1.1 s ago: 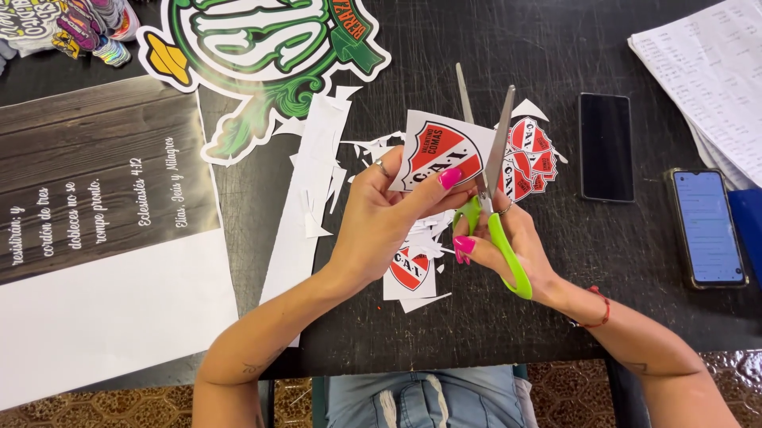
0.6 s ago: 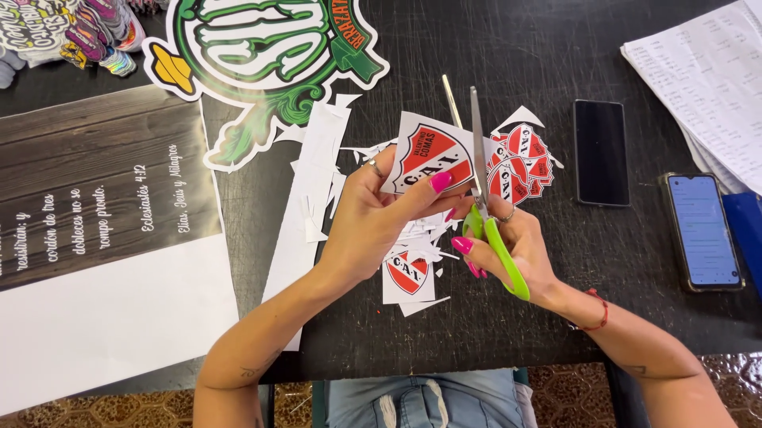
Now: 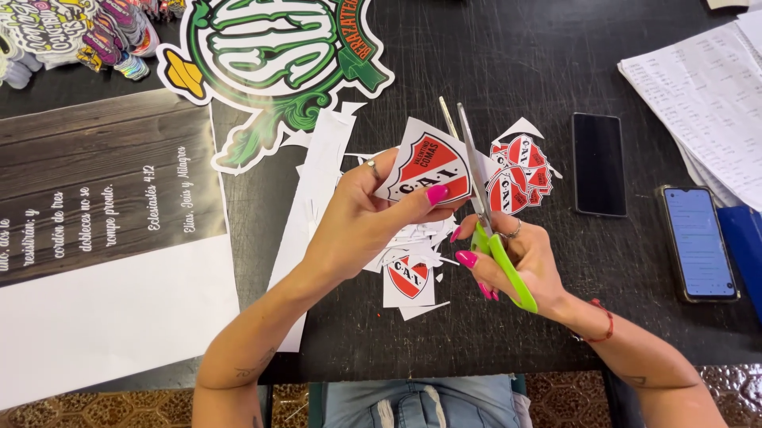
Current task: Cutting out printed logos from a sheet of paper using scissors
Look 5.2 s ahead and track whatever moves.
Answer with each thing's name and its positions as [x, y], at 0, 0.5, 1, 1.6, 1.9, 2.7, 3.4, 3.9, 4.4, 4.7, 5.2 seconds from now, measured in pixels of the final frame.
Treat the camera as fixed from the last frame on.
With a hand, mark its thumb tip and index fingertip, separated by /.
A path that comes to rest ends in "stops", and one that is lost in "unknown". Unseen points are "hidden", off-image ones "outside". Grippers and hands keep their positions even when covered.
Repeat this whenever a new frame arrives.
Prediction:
green-handled scissors: [485, 222] [485, 225] [481, 233] [485, 233] [485, 230] [490, 221] [490, 207] [477, 233] [476, 236] [478, 235] [483, 235]
paper piece with red C.A.I. shield logo: [429, 169] [420, 174] [407, 179] [427, 211] [424, 209] [427, 194] [416, 169] [416, 185] [416, 188] [420, 189] [425, 192]
left hand: [436, 193]/[448, 169] [431, 198]/[447, 179] [413, 207]/[433, 184] [441, 238]/[446, 226] [437, 234]/[443, 224] [426, 218]/[404, 204] [410, 176]/[410, 195] [411, 201]/[376, 207] [411, 203]/[379, 210] [412, 208]/[387, 215] [421, 204]/[387, 217]
right hand: [463, 255]/[462, 240] [464, 261]/[463, 247] [463, 269]/[459, 255] [459, 268]/[457, 235] [463, 264]/[465, 242] [468, 252]/[467, 239] [465, 251]/[459, 217] [459, 278]/[447, 241] [457, 277]/[449, 243] [459, 275]/[452, 245] [461, 271]/[457, 248]

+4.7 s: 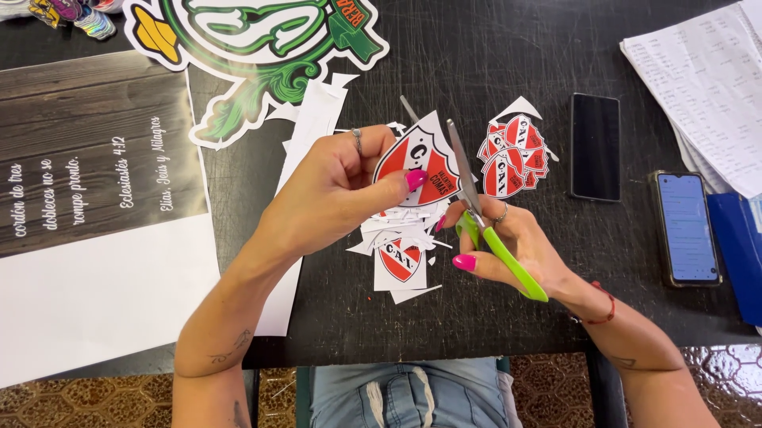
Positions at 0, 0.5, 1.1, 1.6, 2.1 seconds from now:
green-handled scissors: [476, 216] [482, 216] [489, 211] [492, 206] [479, 209]
paper piece with red C.A.I. shield logo: [420, 164] [426, 167] [441, 164] [451, 162] [428, 155]
left hand: [410, 186]/[383, 193] [421, 181]/[383, 194] [435, 179]/[423, 192] [445, 180]/[441, 183] [431, 165]/[415, 170]
right hand: [455, 258]/[448, 226] [457, 254]/[453, 230] [460, 251]/[458, 230] [463, 239]/[461, 225] [454, 254]/[449, 225]

